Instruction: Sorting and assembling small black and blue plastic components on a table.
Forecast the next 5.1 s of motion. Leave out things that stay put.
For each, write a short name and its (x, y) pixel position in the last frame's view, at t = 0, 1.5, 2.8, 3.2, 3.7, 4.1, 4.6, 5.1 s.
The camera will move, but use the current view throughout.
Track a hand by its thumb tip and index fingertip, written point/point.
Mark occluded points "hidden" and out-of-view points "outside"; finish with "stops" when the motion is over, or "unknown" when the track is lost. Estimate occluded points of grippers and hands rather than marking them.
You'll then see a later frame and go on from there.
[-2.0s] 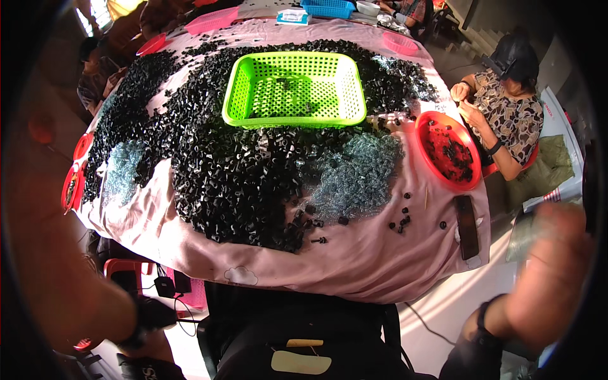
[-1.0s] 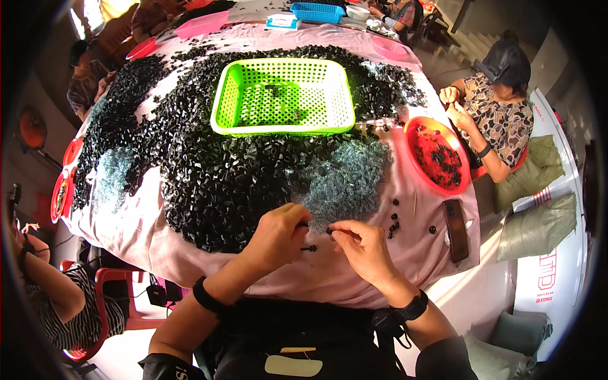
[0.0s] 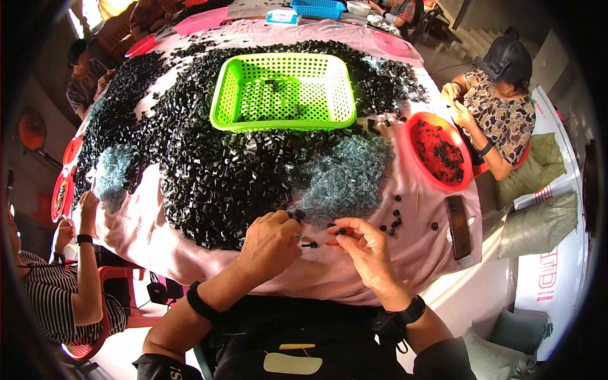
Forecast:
small black plastic cap: (341, 231) hidden (344, 201) (348, 208) (353, 207) (341, 216) (320, 221) (318, 216)
left hand: (294, 237)/(293, 234) (314, 224)/(320, 218) (265, 236)/(267, 236) (264, 227)/(266, 225) (267, 212)/(268, 207) (281, 208)/(287, 203) (307, 218)/(313, 209) (311, 221)/(315, 209)
right hand: (339, 236)/(335, 226) (323, 225)/(321, 218) (343, 206)/(343, 198) (346, 213)/(346, 206) (352, 212)/(350, 203) (340, 220)/(339, 210) (320, 227)/(319, 219) (317, 221)/(312, 218)

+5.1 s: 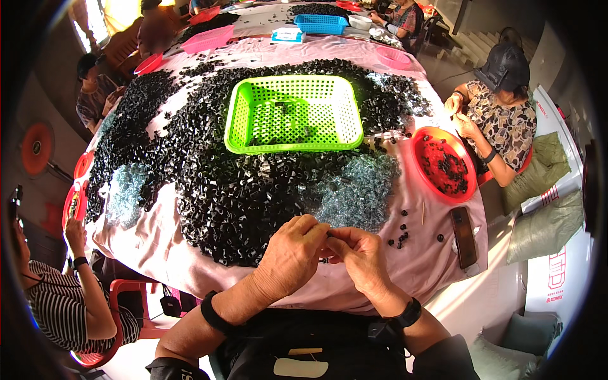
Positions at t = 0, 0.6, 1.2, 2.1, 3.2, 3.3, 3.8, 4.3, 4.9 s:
small black plastic cap: hidden hidden hidden hidden hidden hidden (307, 220) (344, 232) (337, 239)
left hand: (323, 238)/(327, 227) (328, 252)/(332, 227) (325, 246)/(328, 221) (325, 246)/(329, 222) (296, 208)/(295, 208) (295, 211)/(296, 210) (302, 223)/(306, 216) (324, 236)/(323, 235) (310, 247)/(312, 242)
right hand: (329, 239)/(324, 235) (329, 236)/(325, 234) (332, 237)/(326, 232) (329, 242)/(326, 234) (345, 239)/(338, 240) (345, 239)/(338, 240) (342, 241)/(337, 241) (340, 241)/(338, 229) (337, 246)/(334, 235)

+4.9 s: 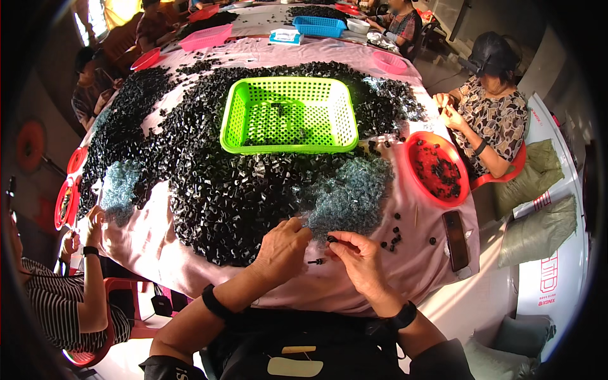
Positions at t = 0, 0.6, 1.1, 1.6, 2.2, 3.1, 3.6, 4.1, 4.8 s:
left hand: (304, 246)/(306, 241) (317, 255)/(329, 242) (318, 245)/(325, 236) (319, 247)/(327, 236) (275, 205)/(276, 199) (313, 235)/(318, 228) (314, 238)/(320, 230) (326, 256)/(325, 230) (324, 255)/(326, 236)
right hand: (331, 245)/(328, 235) (325, 252)/(321, 245) (323, 247)/(320, 242) (322, 247)/(320, 242) (325, 245)/(323, 238) (319, 244)/(317, 236) (323, 240)/(317, 235) stops

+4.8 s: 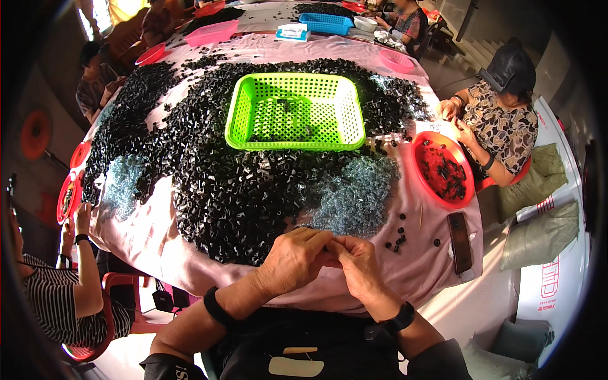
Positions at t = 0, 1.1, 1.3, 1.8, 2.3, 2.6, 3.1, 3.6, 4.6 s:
small black plastic cap: hidden (306, 221) (323, 235) (347, 236) (335, 245) (328, 249) (330, 248) (332, 247) (327, 244)
left hand: (327, 254)/(330, 235) (301, 224)/(305, 217) (317, 238)/(316, 230) (307, 238)/(309, 237) (302, 266)/(304, 253) (312, 244)/(311, 241) (322, 252)/(323, 251) (286, 210)/(288, 210) (311, 229)/(311, 223)
right hand: (330, 239)/(323, 241) (334, 242)/(328, 237) (328, 243)/(324, 234) (345, 239)/(344, 233) (333, 249)/(334, 242) (328, 254)/(327, 248) (325, 255)/(324, 249) (329, 253)/(329, 246) (326, 249)/(325, 242)

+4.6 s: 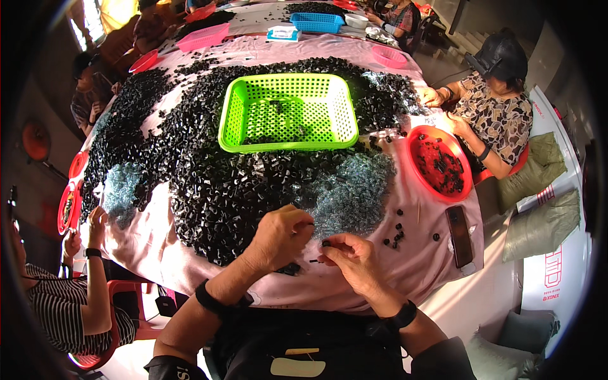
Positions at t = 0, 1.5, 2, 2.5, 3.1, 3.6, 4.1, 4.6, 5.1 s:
left hand: (308, 228)/(308, 223) (329, 257)/(321, 244) (326, 254)/(326, 237) (326, 253)/(323, 236) (323, 254)/(325, 231) (319, 238)/(322, 232) (317, 238)/(321, 230) (315, 242)/(319, 234) (320, 253)/(322, 238)

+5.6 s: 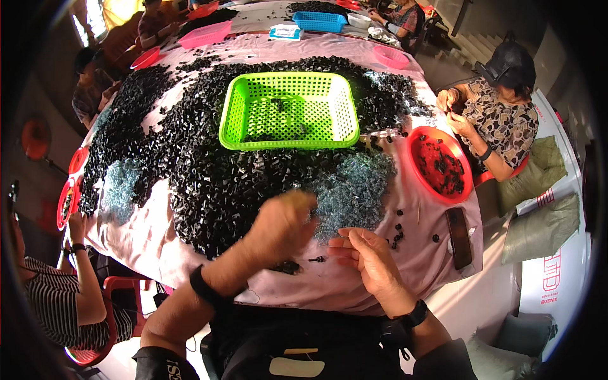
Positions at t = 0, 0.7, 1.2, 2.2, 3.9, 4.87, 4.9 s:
left hand: (310, 219)/(309, 203) (289, 227)/(299, 220) (324, 240)/(326, 231) (296, 225)/(299, 219) (272, 202)/(276, 203) (285, 224)/(291, 219) (285, 224)/(291, 219)
right hand: (350, 231)/(340, 232) (352, 233)/(343, 234) (331, 238)/(325, 230) (335, 243)/(333, 235) stops

